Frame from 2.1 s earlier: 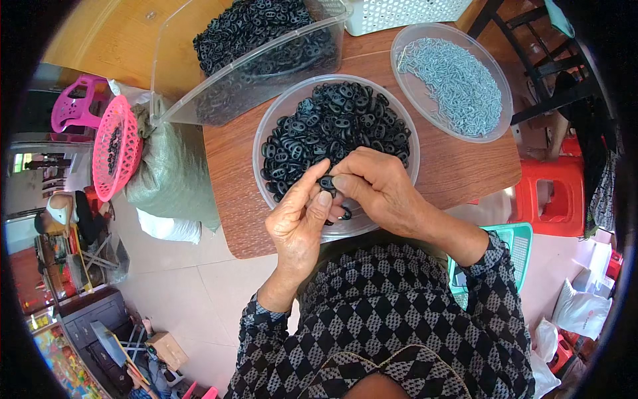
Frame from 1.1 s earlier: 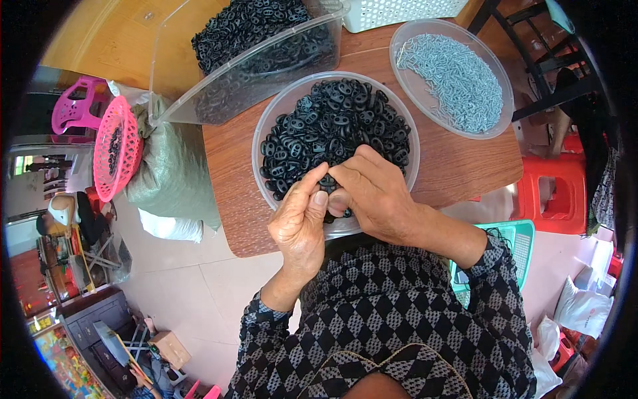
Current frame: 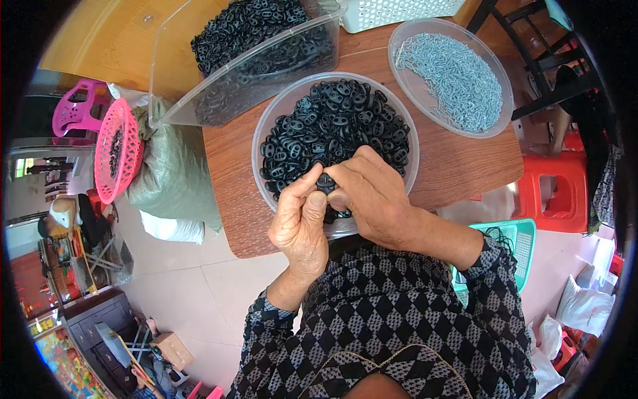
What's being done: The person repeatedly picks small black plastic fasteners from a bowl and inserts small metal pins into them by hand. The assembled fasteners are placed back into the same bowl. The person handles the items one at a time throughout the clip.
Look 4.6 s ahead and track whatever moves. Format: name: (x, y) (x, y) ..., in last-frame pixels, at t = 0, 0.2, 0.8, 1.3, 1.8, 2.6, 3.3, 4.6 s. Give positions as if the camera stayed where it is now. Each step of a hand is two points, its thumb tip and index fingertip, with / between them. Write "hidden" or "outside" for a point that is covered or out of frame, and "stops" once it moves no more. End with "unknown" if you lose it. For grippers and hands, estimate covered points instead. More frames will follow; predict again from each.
black oval plastic fastener: (325, 183) (326, 186) (331, 178) (388, 5) hidden hidden hidden hidden
left hand: (322, 194)/(311, 171) (325, 195)/(312, 173) (323, 185)/(324, 169) (304, 178)/(298, 164) (331, 176)/(333, 167) (329, 171)/(338, 160) (329, 173)/(332, 171) (325, 173)/(329, 170)
right hand: (337, 198)/(335, 174) (339, 200)/(337, 176) (342, 191)/(348, 182) (402, 10)/(401, 4) (419, 38)/(418, 31) (449, 95)/(445, 89) (424, 88)/(428, 88) (430, 89)/(427, 85)

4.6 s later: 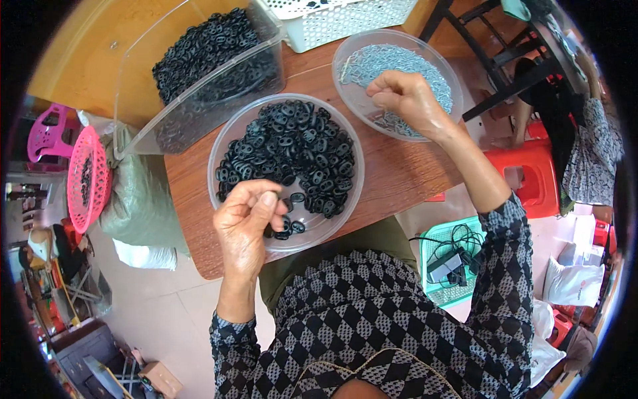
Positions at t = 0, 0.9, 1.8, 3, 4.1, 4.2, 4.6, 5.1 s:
small black plastic fastener part: hidden (275, 184) (260, 177) (252, 183) (246, 192) (244, 193) (237, 193) (237, 204)
small metal pin: hidden (277, 185) (265, 172) (259, 177) (243, 187) (242, 190) (244, 196) (242, 207)
left hand: (272, 192)/(276, 189) (269, 183)/(269, 174) (256, 178)/(256, 174) (251, 187)/(252, 174) (245, 197)/(245, 184) (242, 197)/(243, 184) (237, 197)/(234, 182) (238, 213)/(235, 194)
right hand: (374, 98)/(371, 94) (286, 191)/(284, 184) (278, 177)/(273, 162) (268, 176)/(264, 164) (251, 184)/(248, 174) (251, 184)/(247, 174) (254, 190)/(251, 184) (255, 204)/(256, 197)

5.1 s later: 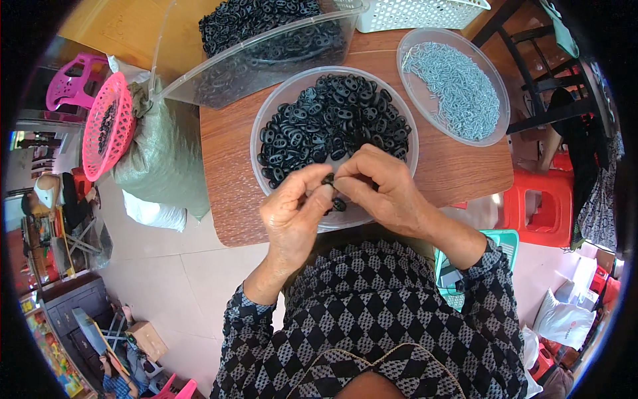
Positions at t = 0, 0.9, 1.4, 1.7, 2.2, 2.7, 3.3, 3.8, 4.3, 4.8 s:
small black plastic fastener part: (328, 180) (304, 172) (306, 172) (304, 171) (309, 173) (320, 169) (335, 175) (340, 181) (339, 179) hidden
small metal pin: (332, 184) (301, 170) (304, 170) (302, 169) (306, 171) (318, 166) (335, 171) (340, 177) (341, 177) hidden
left hand: (326, 187)/(327, 170) (299, 174)/(298, 166) (302, 175)/(301, 166) (300, 172)/(299, 163) (304, 174)/(302, 165) (314, 172)/(315, 163) (331, 175)/(326, 162) (336, 181)/(327, 160) stops
right hand: (346, 184)/(348, 178) (346, 167)/(348, 160) (353, 164)/(353, 161) (355, 165)/(353, 160) (336, 178)/(338, 171) (346, 162)/(336, 153) (349, 157)/(342, 150) (348, 161)/(343, 159) (348, 163)/(343, 161) (346, 166)/(347, 166)

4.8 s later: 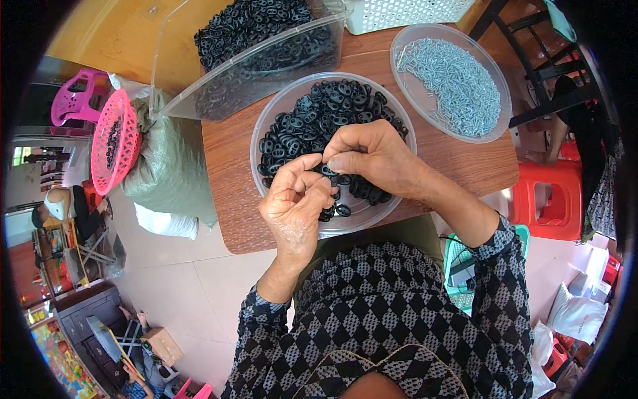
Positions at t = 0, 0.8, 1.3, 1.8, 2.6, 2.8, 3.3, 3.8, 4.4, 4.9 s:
right hand: (332, 163)/(333, 164) (335, 162)/(337, 165) (338, 160)/(337, 163) (337, 160)/(335, 160) (339, 160)/(336, 160) (340, 158)/(340, 160) (339, 160)/(341, 163) (341, 165)/(340, 160) (343, 181)/(337, 160) (344, 182)/(336, 162)

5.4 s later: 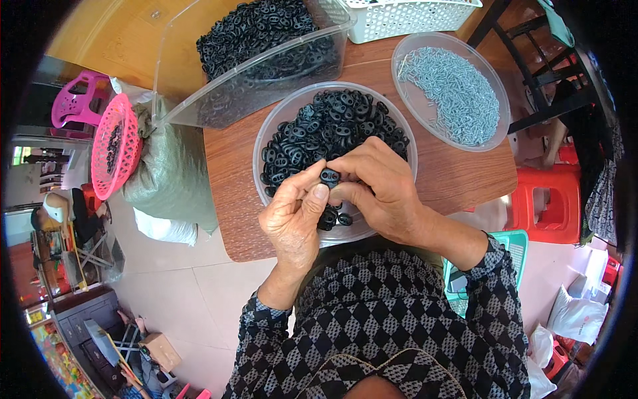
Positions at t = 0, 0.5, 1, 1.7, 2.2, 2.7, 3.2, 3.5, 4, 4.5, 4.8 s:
black oval plastic fastener: (330, 178) (333, 190) (327, 184) (330, 188) (322, 190) (331, 185) hidden hidden hidden hidden hidden
left hand: (326, 186)/(319, 162) (333, 203)/(328, 184) (322, 196)/(312, 171) (325, 201)/(320, 178) (320, 205)/(308, 181) (319, 193)/(315, 175) (295, 178)/(288, 166) (321, 179)/(323, 166) (312, 179)/(315, 171) (333, 179)/(336, 175) (325, 185)/(339, 174)
right hand: (342, 190)/(338, 168) (345, 199)/(344, 184) (334, 201)/(337, 173) (337, 201)/(338, 176) (330, 201)/(331, 178) (337, 197)/(337, 175) outside (418, 2)/outside (434, 44)/(433, 39) (430, 64)/(429, 60) (435, 94)/(430, 91)

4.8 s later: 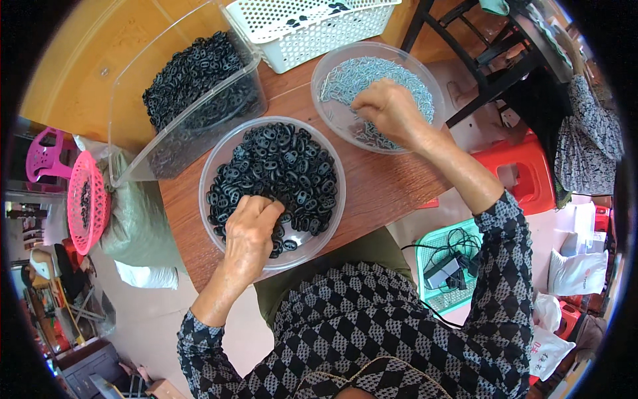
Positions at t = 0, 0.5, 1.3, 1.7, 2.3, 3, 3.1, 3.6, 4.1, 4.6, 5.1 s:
small black plastic fastener part: hidden hidden hidden hidden (308, 209) (280, 203) (278, 203) (279, 206) (271, 204) (271, 207) (275, 209)
small metal pin: hidden hidden hidden hidden (314, 210) (289, 201) (290, 200) (284, 203) (277, 207) stops
left hand: (268, 221)/(278, 209) (282, 223)/(284, 216) (278, 203)/(282, 197) (299, 215)/(300, 216) (296, 205)/(300, 197) (276, 201)/(278, 195) (274, 201)/(277, 196) (273, 202)/(272, 191) (272, 205)/(265, 192) (271, 208)/(263, 191) (274, 212)/(268, 196)
right hand: (363, 109)/(358, 108) (339, 114)/(337, 114) (313, 185)/(316, 181) (310, 215)/(311, 213) (323, 211)/(324, 207) (297, 200)/(300, 198) (298, 200)/(300, 198) (293, 205)/(295, 202) (287, 209)/(291, 210) stops

